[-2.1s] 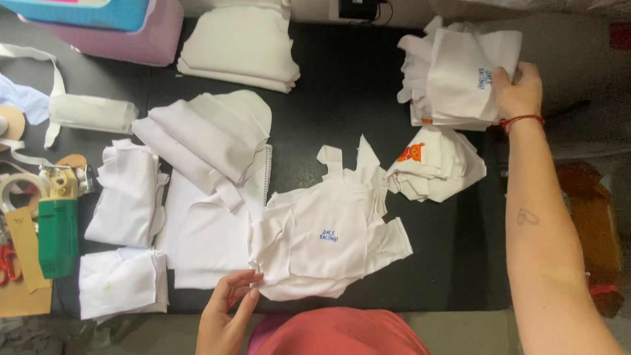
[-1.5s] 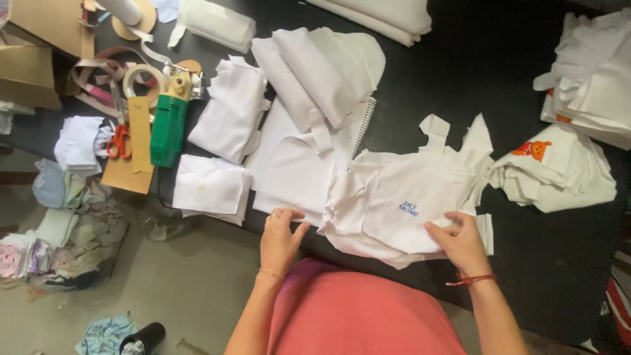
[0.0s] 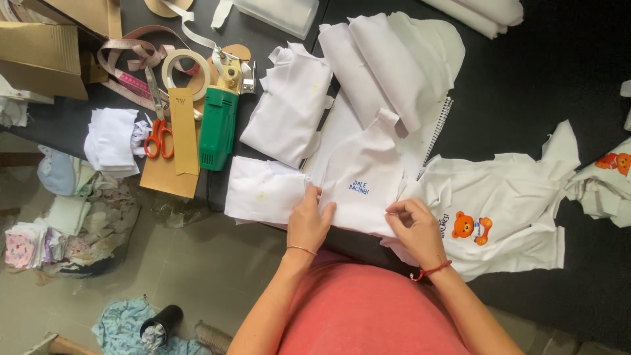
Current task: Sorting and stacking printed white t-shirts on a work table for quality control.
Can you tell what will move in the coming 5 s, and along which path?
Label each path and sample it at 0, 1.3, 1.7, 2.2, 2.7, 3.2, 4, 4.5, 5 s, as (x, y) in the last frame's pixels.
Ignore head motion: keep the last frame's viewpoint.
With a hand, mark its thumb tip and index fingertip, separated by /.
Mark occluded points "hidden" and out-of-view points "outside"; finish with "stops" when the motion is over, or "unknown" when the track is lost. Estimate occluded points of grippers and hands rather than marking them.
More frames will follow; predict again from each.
white garment piece with blue lettering: (363, 181) (582, 240) outside outside outside outside outside stops
white shirt with orange bear print: (493, 219) (493, 219) (493, 219) (493, 219) (493, 219) (493, 219) (493, 219) (480, 218) (494, 234)
left hand: (333, 205)/(322, 194) (496, 237)/(480, 196) (619, 232)/outside (513, 229)/(523, 216) (527, 245)/(543, 234) (521, 254)/(536, 243) (422, 240)/(406, 225) (428, 242)/(407, 233) (467, 257)/(467, 240)
right hand: (386, 217)/(387, 212) (538, 254)/(572, 202) (613, 244)/(615, 236) outside outside outside outside (512, 219)/(516, 220) (518, 234)/(511, 216)

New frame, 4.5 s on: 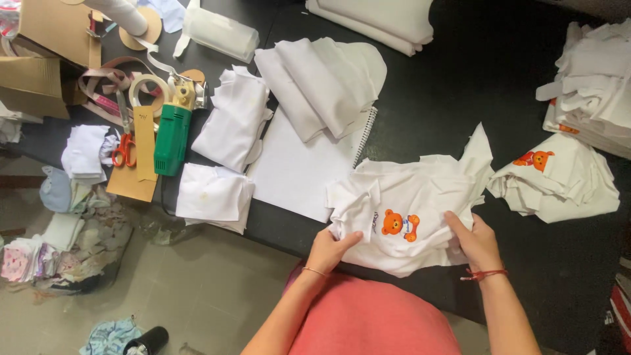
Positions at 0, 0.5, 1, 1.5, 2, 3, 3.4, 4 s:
white shirt with orange bear print: (409, 215) (398, 222) (450, 218) (491, 247) (383, 220) (308, 192) (310, 180) (455, 227)
small folded plain white fabric: hidden hidden (381, 203) (381, 203) hidden hidden hidden (326, 181)
left hand: (362, 238)/(349, 233) (367, 240)/(373, 226) (446, 284)/(447, 272) (490, 328)/(506, 308) (316, 254)/(313, 232) (247, 196)/(244, 192) (306, 212)/(303, 190) (313, 213)/(319, 192)
right hand: (445, 217)/(454, 219) (442, 228)/(441, 213) (489, 239)/(480, 239) (521, 247)/(482, 221) (448, 224)/(459, 224) (370, 208)/(367, 203) (408, 206)/(376, 203) (507, 242)/(501, 224)

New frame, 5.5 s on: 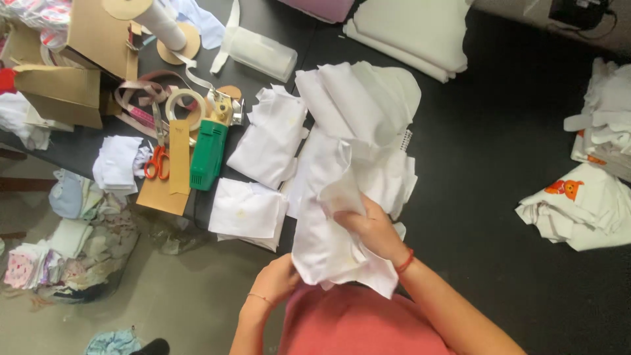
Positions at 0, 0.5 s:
left hand: (302, 264)/(309, 250) (336, 177)/(338, 163)
right hand: (340, 218)/(337, 209) (345, 232)/(344, 223)

